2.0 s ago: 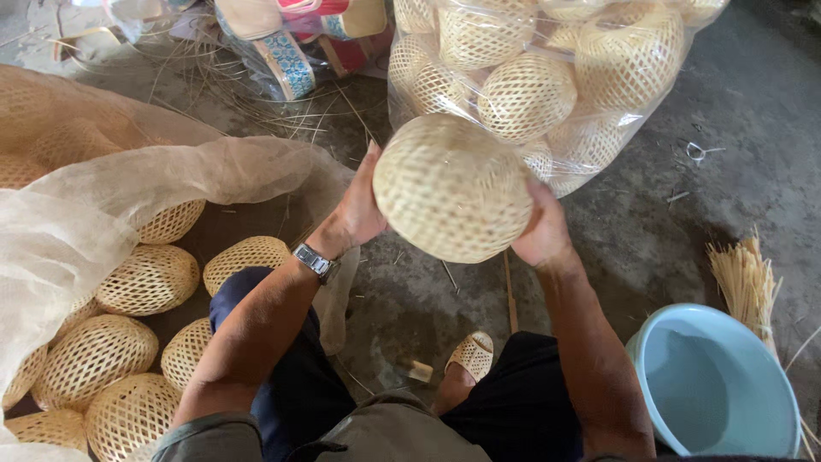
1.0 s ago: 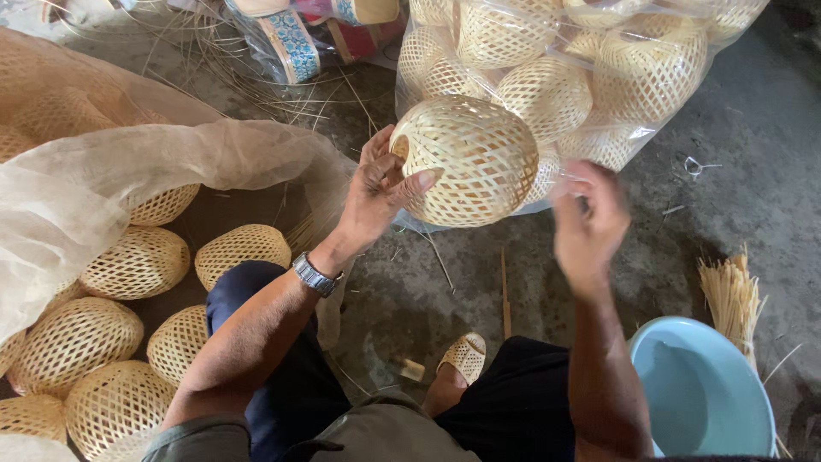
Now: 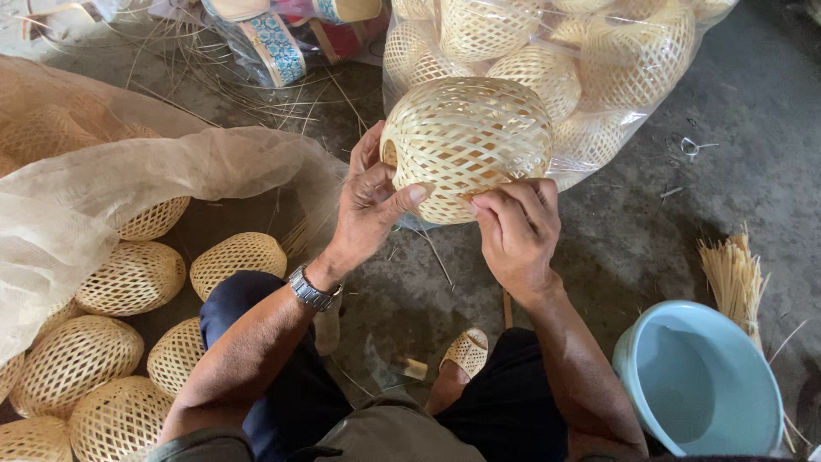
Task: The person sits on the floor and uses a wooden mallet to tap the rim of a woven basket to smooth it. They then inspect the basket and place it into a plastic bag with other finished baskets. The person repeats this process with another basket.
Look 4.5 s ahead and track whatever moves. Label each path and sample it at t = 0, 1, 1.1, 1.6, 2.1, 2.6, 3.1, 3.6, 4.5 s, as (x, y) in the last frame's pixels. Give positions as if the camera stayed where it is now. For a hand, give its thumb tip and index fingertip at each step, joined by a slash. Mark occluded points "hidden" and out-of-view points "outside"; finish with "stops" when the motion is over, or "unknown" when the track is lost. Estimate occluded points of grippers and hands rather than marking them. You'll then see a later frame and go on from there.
woven bamboo basket: (467, 150) (442, 118) (437, 117) (422, 107) (418, 106) (423, 109) (430, 121) (430, 117) (421, 122)
left hand: (419, 194)/(422, 166) (399, 184)/(397, 157) (400, 185)/(395, 156) (405, 187)/(389, 167) (407, 185)/(389, 171) (384, 176)/(383, 155) (392, 185)/(387, 150) (389, 186)/(386, 152) (386, 185)/(384, 164)
right hand: (470, 201)/(479, 198) (473, 193)/(480, 177) (469, 189)/(473, 172) (475, 189)/(463, 162) (472, 189)/(469, 159) (452, 192)/(464, 168) (441, 182)/(450, 169) (442, 179)/(451, 169) (449, 183)/(461, 180)

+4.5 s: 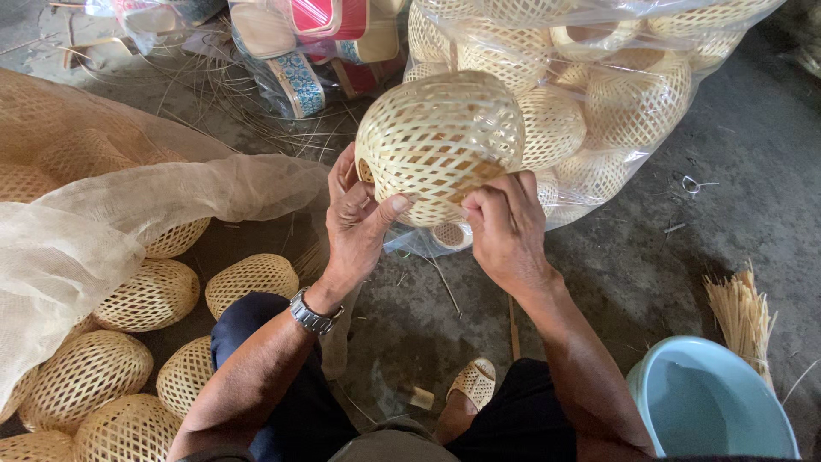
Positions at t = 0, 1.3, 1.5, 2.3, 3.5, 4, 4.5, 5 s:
woven bamboo basket: (440, 148) (446, 157) (449, 158) (433, 223) (453, 173) (465, 181) (467, 194) (470, 192)
left hand: (404, 203)/(402, 185) (395, 195)/(397, 185) (401, 198)/(403, 183) (422, 227)/(403, 217) (396, 188)/(404, 180) (415, 210)/(418, 198) (419, 214)/(419, 192) (421, 216)/(423, 199)
right hand: (463, 206)/(475, 203) (453, 208)/(462, 197) (459, 204)/(469, 201) (456, 257)/(461, 254) (491, 235)/(534, 175) (469, 234)/(489, 209) (465, 241)/(490, 214) (463, 245)/(491, 220)

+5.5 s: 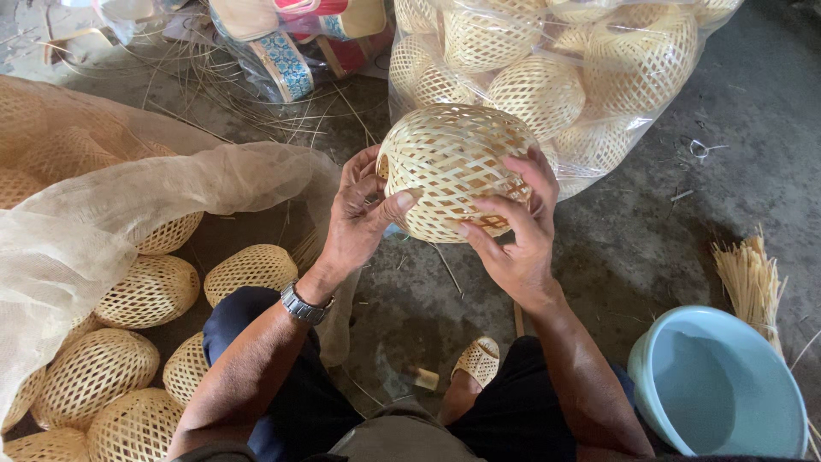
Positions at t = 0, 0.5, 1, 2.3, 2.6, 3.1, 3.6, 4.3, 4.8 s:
woven bamboo basket: (458, 172) (457, 169) (455, 162) (463, 177) (460, 177) (459, 178) (463, 192) (444, 169) (459, 189)
left hand: (408, 202)/(410, 187) (405, 200)/(406, 191) (389, 195)/(396, 182) (417, 222)/(410, 200) (417, 221)/(412, 197) (416, 219)/(408, 202) (419, 222)/(415, 198) (364, 160)/(391, 163) (402, 191)/(408, 163)
right hand: (455, 228)/(477, 204) (455, 226)/(469, 208) (511, 208)/(544, 168) (475, 226)/(488, 201) (472, 229)/(485, 200) (472, 225)/(485, 196) (478, 215)/(482, 203) (509, 206)/(512, 164) (544, 182)/(511, 179)

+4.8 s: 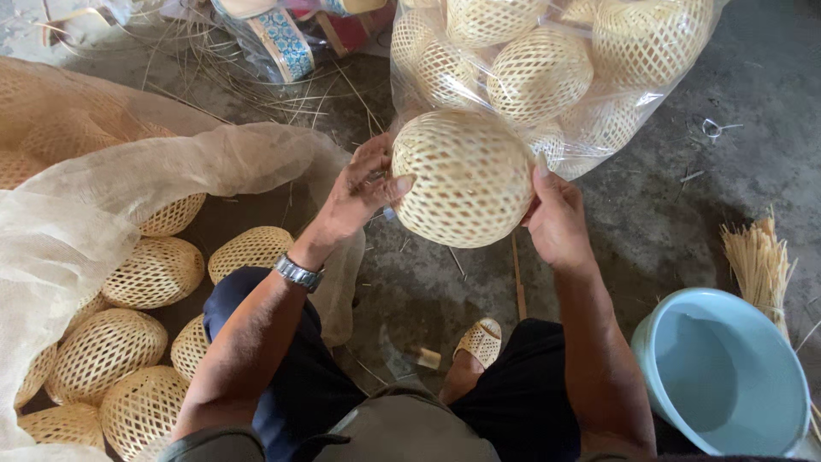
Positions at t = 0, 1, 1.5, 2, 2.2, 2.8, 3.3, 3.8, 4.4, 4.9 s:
woven bamboo basket: (462, 178) (485, 192) (474, 193) (500, 233) (487, 246) (462, 214) (527, 185) outside hidden hidden
large clear plastic bag of baskets: (545, 77) (545, 77) (545, 77) (545, 77) (545, 77) (545, 77) (545, 77) (545, 77) outside outside
left hand: (404, 180)/(411, 152) (470, 261)/(449, 156) (448, 229)/(416, 151) (411, 251)/(421, 212) (409, 258)/(412, 227) (405, 250)/(416, 219) (388, 142)/(388, 178) unknown
right hand: (549, 172)/(515, 168) (524, 166)/(498, 157) (538, 161)/(503, 156) (535, 214)/(529, 211) (493, 247)/(506, 234) (460, 236)/(473, 222) (495, 209)/(509, 199) outside unknown

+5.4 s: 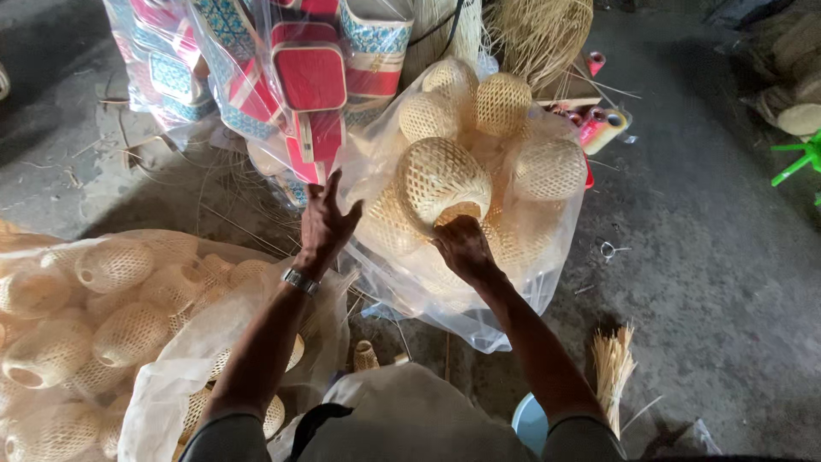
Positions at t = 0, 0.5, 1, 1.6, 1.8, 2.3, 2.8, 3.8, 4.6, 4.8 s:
woven bamboo basket: (443, 187) (456, 186) (471, 186) (449, 118) (476, 99) (491, 121) (442, 160) (454, 141) (440, 160) (440, 160)
large clear plastic bag of baskets: (464, 212) (464, 212) (467, 200) (492, 174) (521, 157) (555, 125) (579, 118) (513, 156) (506, 140) (504, 145)
left hand: (361, 202)/(335, 169) (375, 219)/(364, 190) (362, 160)/(361, 156) (393, 92)/(392, 92) (391, 77)/(388, 80) (399, 42)/(402, 44) (412, 58)/(411, 65) (455, 128)/(442, 100) (446, 130)/(445, 117) (440, 107)/(436, 104)
right hand: (435, 243)/(432, 232) (450, 244)/(458, 234) (468, 236)/(478, 225) (459, 175)/(456, 166) (466, 156)/(467, 150) (486, 174)/(485, 161) (448, 206)/(450, 195) (473, 182)/(467, 174) (513, 100)/(521, 88) (521, 99)/(538, 81)

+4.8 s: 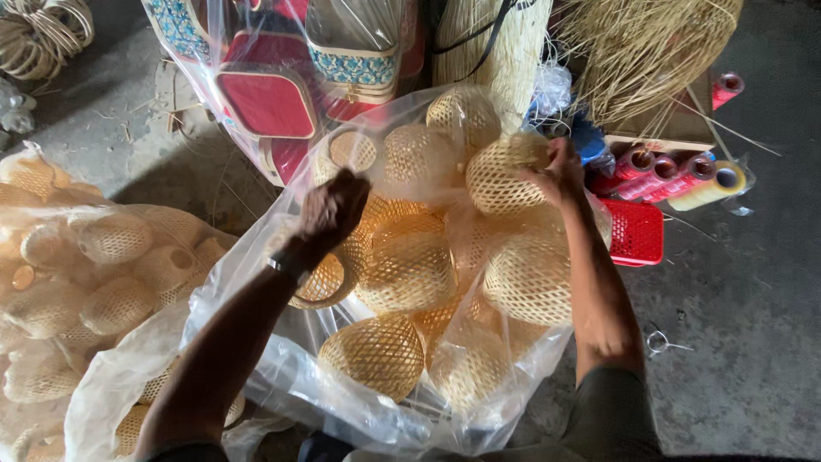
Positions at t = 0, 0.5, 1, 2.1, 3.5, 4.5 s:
woven bamboo basket: (509, 173) (505, 244) (410, 152) (510, 168) stops
large clear plastic bag of baskets: (410, 276) (406, 278) (419, 293) (411, 255) (423, 259) (400, 259)
left hand: (364, 188)/(361, 183) (358, 52)/(354, 54) (383, 55)/(378, 59) (369, 72)/(366, 73) (288, 280)/(262, 255) (245, 264)/(243, 254)
right hand: (512, 170)/(552, 143) (591, 241)/(581, 238) (467, 160)/(468, 152) (423, 262)/(450, 214) (353, 225)/(378, 191) (329, 317)/(343, 249)

